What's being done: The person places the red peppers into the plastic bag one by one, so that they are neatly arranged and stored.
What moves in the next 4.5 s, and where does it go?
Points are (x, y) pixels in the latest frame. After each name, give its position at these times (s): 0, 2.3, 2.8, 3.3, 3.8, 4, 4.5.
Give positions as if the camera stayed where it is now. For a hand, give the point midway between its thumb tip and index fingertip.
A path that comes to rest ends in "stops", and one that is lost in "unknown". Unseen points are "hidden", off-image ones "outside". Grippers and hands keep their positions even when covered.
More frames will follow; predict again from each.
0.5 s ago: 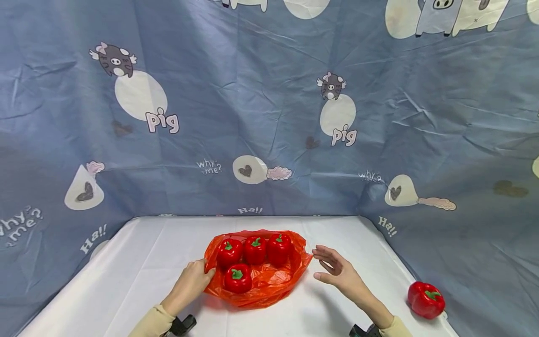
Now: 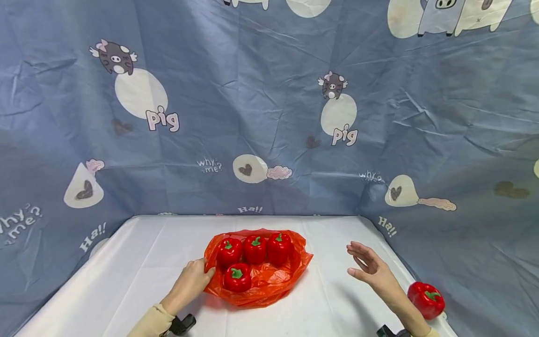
red bell pepper: (426, 300) (423, 298) (409, 287) (381, 266) (341, 247) (325, 244) hidden
right hand: (345, 256) (421, 298) (406, 286) (378, 262) (336, 244) (319, 242) unknown

